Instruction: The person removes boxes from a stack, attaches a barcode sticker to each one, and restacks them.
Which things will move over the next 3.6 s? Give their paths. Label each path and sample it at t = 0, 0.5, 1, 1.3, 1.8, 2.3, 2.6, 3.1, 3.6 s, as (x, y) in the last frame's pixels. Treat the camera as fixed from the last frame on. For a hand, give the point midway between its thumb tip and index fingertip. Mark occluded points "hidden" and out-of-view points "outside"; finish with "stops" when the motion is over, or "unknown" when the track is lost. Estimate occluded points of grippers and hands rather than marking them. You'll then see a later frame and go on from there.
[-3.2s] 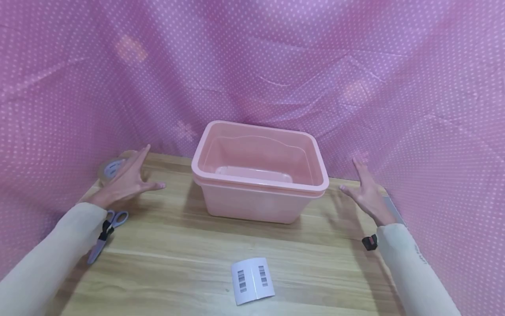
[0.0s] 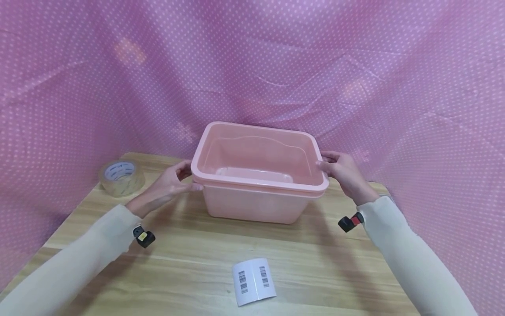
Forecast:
pink plastic bin: (260, 162) (259, 163) (258, 161) (257, 159) (257, 158) (256, 156) (255, 155) (254, 148) (257, 143)
right hand: (313, 158) (310, 160) (308, 164) (307, 160) (306, 157) (306, 153) (305, 152) (306, 146) (311, 139)

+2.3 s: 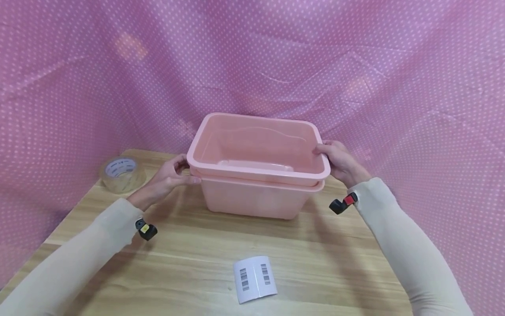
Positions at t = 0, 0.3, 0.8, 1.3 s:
pink plastic bin: (258, 154) (257, 153) (256, 146) (259, 141)
right hand: (309, 151) (308, 150) (309, 144) (314, 137)

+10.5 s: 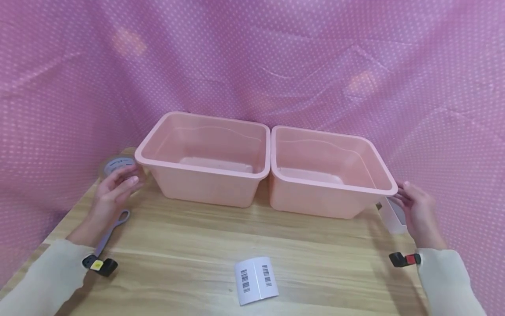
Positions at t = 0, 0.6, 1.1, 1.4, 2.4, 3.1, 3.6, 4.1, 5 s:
barcode label backing sheet: (256, 281) (256, 281) (256, 281) (256, 281) (259, 285) (261, 261) (261, 246) (256, 243) (258, 243)
white barcode sticker: (267, 276) (267, 276) (267, 276) (267, 276) (270, 282) (272, 258) (272, 244) (267, 231) (265, 233)
left hand: (134, 174) (179, 206) (224, 233) (239, 246) (250, 269) (252, 251) (256, 235) (256, 229) (258, 228)
right hand: (394, 184) (371, 209) (304, 228) (275, 245) (261, 267) (263, 245) (263, 231) (263, 221) (258, 229)

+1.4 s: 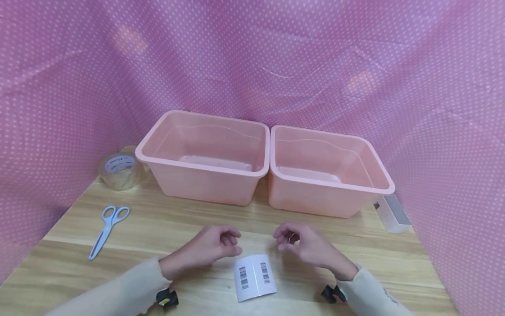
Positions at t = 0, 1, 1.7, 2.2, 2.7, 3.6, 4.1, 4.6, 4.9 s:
barcode label backing sheet: (255, 277) (257, 282) (260, 258) (259, 243) (254, 240) (256, 240) stops
white barcode sticker: (265, 274) (268, 279) (270, 255) (270, 241) (266, 228) (264, 230) (263, 228) (263, 224) (264, 223)
left hand: (238, 243) (248, 266) (251, 248) (255, 233) (254, 226) stops
right hand: (274, 243) (259, 264) (261, 243) (262, 228) (261, 219) (256, 226) (260, 223) (264, 219) (268, 216)

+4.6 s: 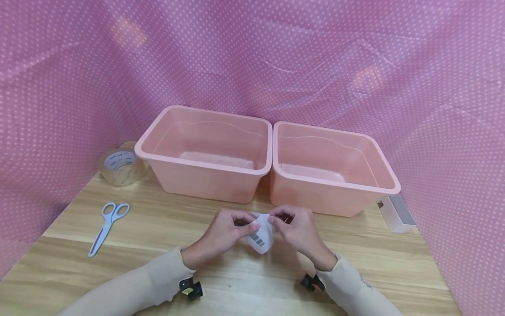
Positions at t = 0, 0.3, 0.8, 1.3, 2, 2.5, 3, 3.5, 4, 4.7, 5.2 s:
barcode label backing sheet: (259, 238) (260, 238) (261, 238) (259, 235) (261, 269) (263, 293) stops
white barcode sticker: (264, 224) (265, 223) (273, 220) (283, 215) (286, 211) (278, 216) (276, 219) (268, 228) (267, 228) (251, 210) (244, 203)
left hand: (256, 226) (255, 227) (254, 227) (252, 227) (257, 257) (257, 277) (259, 255) (257, 221) (255, 223) (238, 205) (229, 199)
right hand: (265, 218) (269, 215) (278, 211) (287, 203) (291, 201) (284, 206) (281, 207) (275, 215) (274, 216) (268, 209) (257, 204)

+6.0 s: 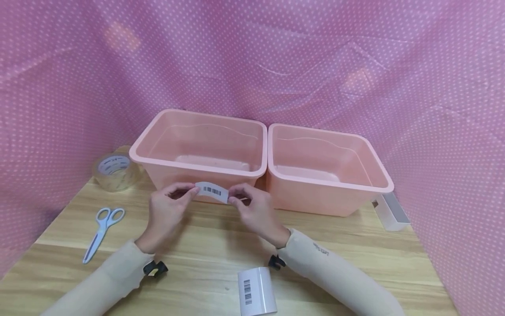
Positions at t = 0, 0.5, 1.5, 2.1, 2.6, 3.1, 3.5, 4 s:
white barcode sticker: (212, 191) (203, 182) (200, 180) stops
left hand: (195, 187) (186, 180) (183, 178) stops
right hand: (226, 196) (216, 190) (213, 188) (213, 187) (216, 188) (201, 191) (201, 186) (201, 186)

